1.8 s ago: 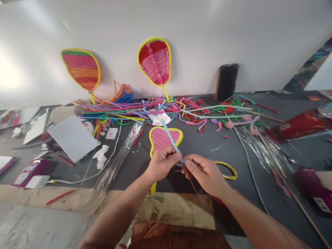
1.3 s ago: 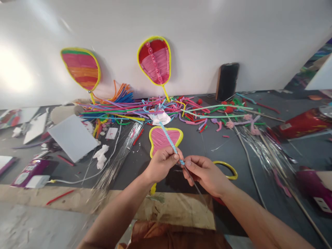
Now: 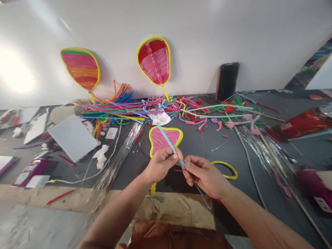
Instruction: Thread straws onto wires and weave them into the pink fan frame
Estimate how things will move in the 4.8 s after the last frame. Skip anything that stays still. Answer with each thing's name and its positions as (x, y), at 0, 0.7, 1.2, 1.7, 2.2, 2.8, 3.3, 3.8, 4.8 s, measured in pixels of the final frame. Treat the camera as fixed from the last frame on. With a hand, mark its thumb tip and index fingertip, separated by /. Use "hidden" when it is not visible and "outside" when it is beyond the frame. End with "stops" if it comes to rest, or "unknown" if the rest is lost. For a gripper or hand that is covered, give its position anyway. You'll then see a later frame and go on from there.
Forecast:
wire stem wrapped in light blue pipe cleaner: (176, 154) (177, 151) (176, 153) (176, 150) (176, 153) (178, 149) (177, 150) (179, 154) (196, 145)
left hand: (180, 154)/(181, 159) (182, 153)/(179, 159) (183, 156)/(184, 160) (182, 155)/(180, 159) (184, 157)/(184, 163) (183, 153)/(176, 160) (183, 155)/(181, 161) (184, 161)/(185, 167) (191, 185)/(188, 187)
right hand: (185, 161)/(186, 170) (186, 158)/(184, 167) (185, 161)/(187, 169) (185, 159)/(183, 165) (185, 161)/(187, 170) (185, 159)/(184, 166) (185, 162)/(186, 167) (185, 170)/(187, 174) (193, 164)/(191, 164)

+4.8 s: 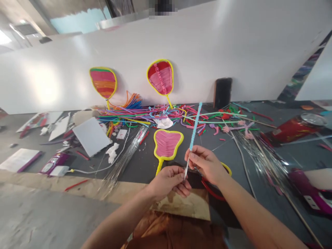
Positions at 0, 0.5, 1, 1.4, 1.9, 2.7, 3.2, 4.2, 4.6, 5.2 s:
wire stem wrapped in light blue pipe cleaner: (192, 141) (172, 158) (162, 159) (162, 157) (162, 155) (163, 154) (164, 152) (156, 144) (162, 139) (183, 143)
left hand: (188, 173)/(185, 178) (170, 188)/(169, 186) (159, 201)/(161, 194) (157, 188)/(159, 190) (153, 186)/(156, 189) (150, 186)/(154, 186) (152, 185)/(155, 188) (153, 172)/(155, 171) (169, 167)/(171, 163) (179, 175)/(178, 176)
right hand: (189, 155)/(188, 156) (166, 174)/(173, 180) (156, 175)/(162, 180) (156, 170)/(161, 174) (175, 151)/(164, 145) (175, 155)/(163, 149) (174, 155)/(164, 149) (168, 153)/(165, 149) (168, 172)/(166, 160) (177, 158)/(175, 161)

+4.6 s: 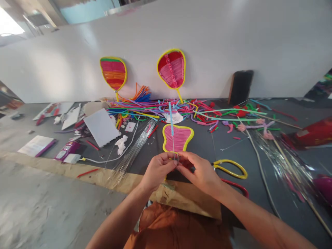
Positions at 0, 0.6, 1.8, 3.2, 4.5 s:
wire stem wrapped in light blue pipe cleaner: (173, 133) (196, 138) (192, 142) hidden hidden
scissors with red and yellow handles: (219, 169) (219, 169) (216, 170) (209, 184) (203, 185)
left hand: (180, 161)/(182, 158) (190, 170)/(189, 172) (170, 160)/(166, 164) (166, 138)/(167, 142) (184, 160)/(188, 168)
right hand: (179, 167)/(176, 155) (189, 153)/(187, 156) (217, 165)/(211, 161) (221, 212)/(195, 177) (204, 180)/(189, 182)

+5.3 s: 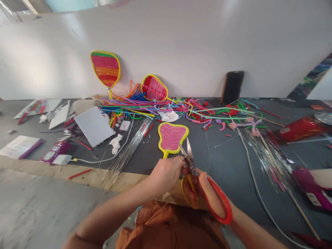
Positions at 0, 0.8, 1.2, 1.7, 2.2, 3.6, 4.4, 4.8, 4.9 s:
wire stem wrapped in light blue pipe cleaner: (158, 188) (153, 182) (158, 184) (167, 180) (170, 180) (166, 124) (174, 132) (172, 127) (171, 125)
scissors with red and yellow handles: (198, 178) (216, 153) (214, 146) (216, 142) stops
left hand: (180, 166)/(184, 172) (177, 153)/(181, 159) (183, 152)/(184, 158) (183, 153)/(183, 159) (120, 135)/(121, 137) (182, 129)/(184, 137) (181, 134)/(182, 140) (188, 142)/(187, 148) (187, 140)/(187, 148)
right hand: (200, 171)/(184, 176) (208, 159)/(210, 147) (211, 147)/(210, 141) (190, 155)/(189, 159) (193, 154)/(193, 158) (204, 138)/(194, 142) (193, 153)/(191, 158) (189, 152)/(186, 156) (190, 150)/(186, 153)

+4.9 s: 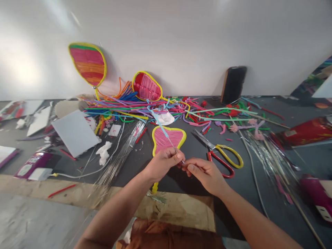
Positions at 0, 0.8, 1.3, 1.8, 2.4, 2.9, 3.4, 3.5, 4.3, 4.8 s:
wire stem wrapped in light blue pipe cleaner: (166, 134) (169, 130) (187, 140) (199, 148) (212, 168) (201, 173) (202, 173) (202, 174) (202, 167) (180, 135)
left hand: (185, 154)/(184, 161) (187, 157)/(185, 162) (198, 173)/(191, 179) (201, 189)/(193, 189) (200, 207)/(196, 204) (203, 179)/(197, 182) (204, 182)/(195, 182) (204, 182)/(195, 182) (201, 178)/(199, 181) (189, 163)/(187, 165)
right hand: (188, 165)/(184, 167) (187, 164)/(186, 169) (193, 158)/(189, 155) (196, 155)/(195, 157) (234, 137)/(227, 131) (218, 144)/(211, 137) (221, 144)/(219, 136) (221, 143)/(221, 136) (210, 148)/(208, 151) (204, 152)/(199, 154)

